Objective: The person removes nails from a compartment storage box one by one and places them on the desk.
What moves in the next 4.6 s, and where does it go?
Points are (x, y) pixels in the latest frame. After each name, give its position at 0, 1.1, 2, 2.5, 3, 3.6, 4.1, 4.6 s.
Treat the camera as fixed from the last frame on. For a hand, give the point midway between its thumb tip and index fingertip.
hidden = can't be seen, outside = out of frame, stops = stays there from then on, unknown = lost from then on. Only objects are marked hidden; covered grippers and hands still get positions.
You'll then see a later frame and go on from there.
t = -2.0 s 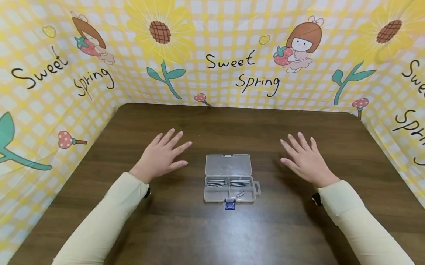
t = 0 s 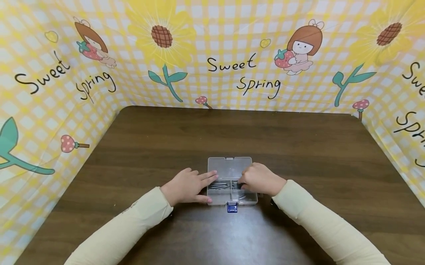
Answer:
long metal nail: hidden hidden hidden hidden (244, 175) (252, 170) (268, 164) (282, 157)
right hand: (236, 186) (235, 184) (235, 183) (234, 183) (237, 179) (245, 173) (260, 166) (273, 163)

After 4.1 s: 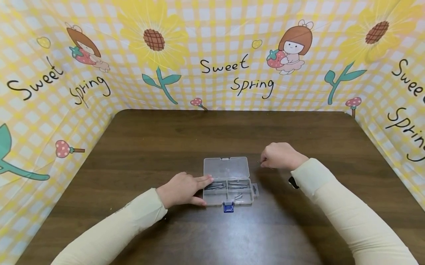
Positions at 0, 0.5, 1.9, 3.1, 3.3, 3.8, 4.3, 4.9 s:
long metal nail: (263, 163) (276, 156) (274, 163) stops
right hand: (255, 165) (268, 162) (269, 164) (234, 184) (234, 184) (234, 185) (233, 184) (233, 181)

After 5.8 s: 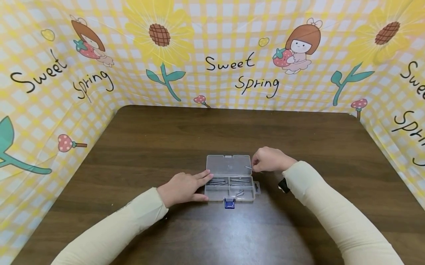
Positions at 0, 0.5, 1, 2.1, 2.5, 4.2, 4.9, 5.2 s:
long metal nail: (252, 168) (274, 160) (282, 157) (282, 161) stops
right hand: (247, 169) (267, 160) (275, 158) (276, 162) (275, 163) (232, 177) (228, 182) (231, 183)

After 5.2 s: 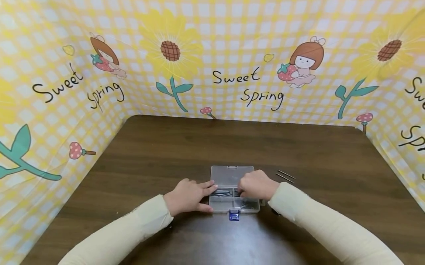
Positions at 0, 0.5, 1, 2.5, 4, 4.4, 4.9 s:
long metal nail: hidden hidden hidden (259, 178) (290, 168) stops
right hand: (236, 194) (234, 194) (236, 193) (258, 179) (285, 168) (280, 171) (280, 170)

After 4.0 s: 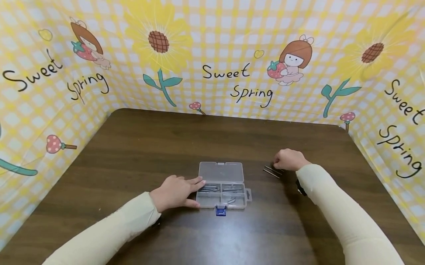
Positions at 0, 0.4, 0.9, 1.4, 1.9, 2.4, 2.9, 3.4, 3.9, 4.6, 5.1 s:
long metal nail: hidden hidden hidden hidden hidden hidden hidden hidden hidden (236, 180) (262, 171)
right hand: (272, 164) (267, 167) (267, 166) (254, 165) (238, 171) (227, 182) (225, 188) (225, 190) (229, 190) (232, 180) (257, 171)

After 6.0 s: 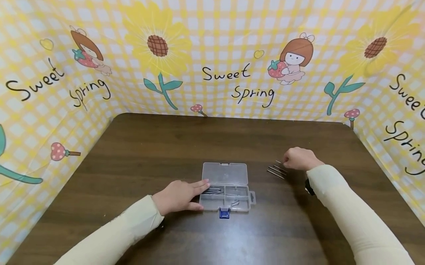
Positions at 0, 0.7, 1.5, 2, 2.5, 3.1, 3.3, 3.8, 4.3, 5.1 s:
right hand: (280, 164) (280, 167) (270, 161) (240, 173) (231, 189) (230, 191) (227, 191) (227, 191) (227, 189) (246, 173)

